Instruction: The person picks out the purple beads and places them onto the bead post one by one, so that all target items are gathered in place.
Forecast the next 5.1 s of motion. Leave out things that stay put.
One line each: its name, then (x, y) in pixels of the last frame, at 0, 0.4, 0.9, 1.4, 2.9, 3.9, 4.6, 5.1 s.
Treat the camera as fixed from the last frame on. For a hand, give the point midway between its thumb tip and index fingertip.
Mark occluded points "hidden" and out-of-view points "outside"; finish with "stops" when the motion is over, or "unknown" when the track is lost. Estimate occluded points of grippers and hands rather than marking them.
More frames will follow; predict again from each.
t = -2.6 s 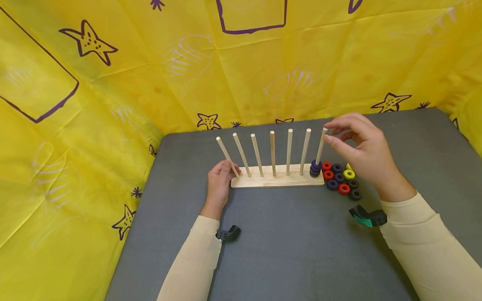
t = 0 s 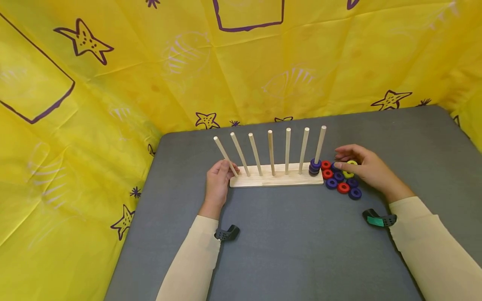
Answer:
purple bead: (336, 166) (337, 164) (338, 163) (338, 161) (343, 150) (341, 144) (336, 135) (328, 130)
right hand: (335, 157) (334, 160) (334, 160) (335, 159) (340, 150) (338, 147) (335, 140) (327, 134)

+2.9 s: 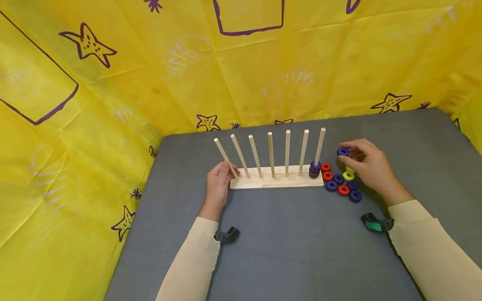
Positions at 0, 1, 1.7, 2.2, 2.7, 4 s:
purple bead: (343, 152) (340, 146) (335, 137) (327, 132) (325, 129) (316, 162)
right hand: (340, 152) (338, 149) (334, 142) (326, 135) (322, 132) (323, 137)

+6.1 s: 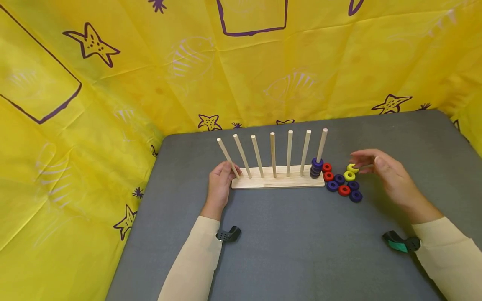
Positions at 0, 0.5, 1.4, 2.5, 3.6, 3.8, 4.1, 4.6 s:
purple bead: (353, 186) (353, 186) (354, 184) (362, 178) (363, 173) (362, 173) (358, 172) (351, 170)
right hand: (363, 156) (365, 166) (355, 179) (360, 180) (360, 176) (359, 175) (356, 175) (349, 174)

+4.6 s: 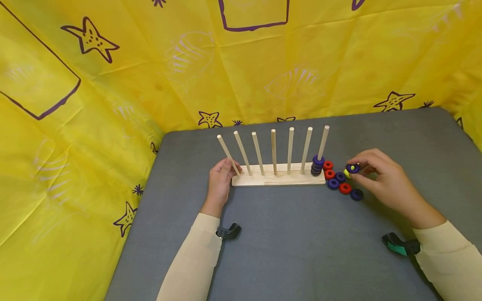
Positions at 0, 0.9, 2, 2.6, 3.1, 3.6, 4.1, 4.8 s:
purple bead: (353, 168) (348, 157) (339, 133) (334, 125) (330, 125) (327, 129) (327, 129) (320, 156)
right hand: (350, 172) (347, 161) (337, 137) (333, 130) (328, 129) (324, 132) stops

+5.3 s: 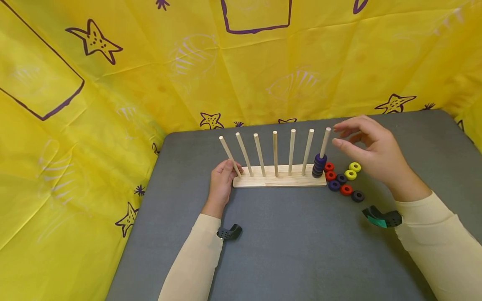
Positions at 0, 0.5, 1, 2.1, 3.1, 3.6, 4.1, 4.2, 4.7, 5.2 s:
right hand: (336, 137) (349, 133) (356, 141) (356, 170) (345, 180) stops

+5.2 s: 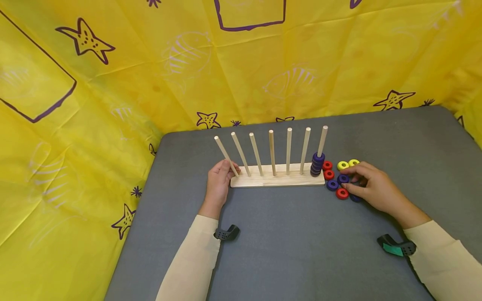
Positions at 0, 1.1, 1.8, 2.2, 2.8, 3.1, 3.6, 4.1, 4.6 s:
purple bead: (343, 179) (349, 176) (352, 171) (350, 168) (347, 158) (347, 152) (344, 143) (337, 134) (330, 129)
right hand: (342, 181) (346, 177) (347, 174) (347, 170) (345, 162) (345, 157) (342, 146) (336, 137) (329, 132)

